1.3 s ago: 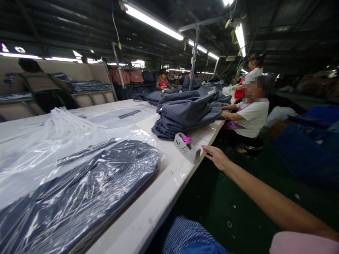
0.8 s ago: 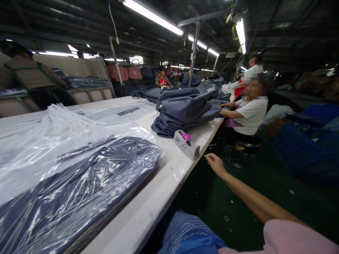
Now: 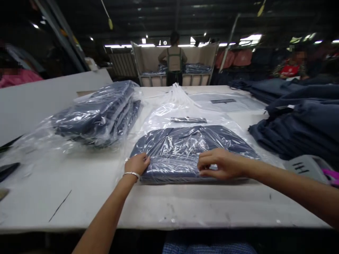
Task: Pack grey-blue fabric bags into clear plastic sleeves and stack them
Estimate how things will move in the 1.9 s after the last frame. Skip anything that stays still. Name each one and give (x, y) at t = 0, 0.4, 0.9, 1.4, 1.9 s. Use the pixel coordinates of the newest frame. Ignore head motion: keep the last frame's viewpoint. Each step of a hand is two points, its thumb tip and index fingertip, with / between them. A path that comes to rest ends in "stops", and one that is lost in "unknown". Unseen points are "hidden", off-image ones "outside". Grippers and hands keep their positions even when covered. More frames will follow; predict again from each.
piece of clear tape: (199, 170) (157, 154) (154, 153) hidden hidden
right hand: (204, 174)/(203, 176) (160, 158)/(162, 157) (157, 159)/(160, 154) (157, 155)/(155, 150) (202, 189)/(194, 188)

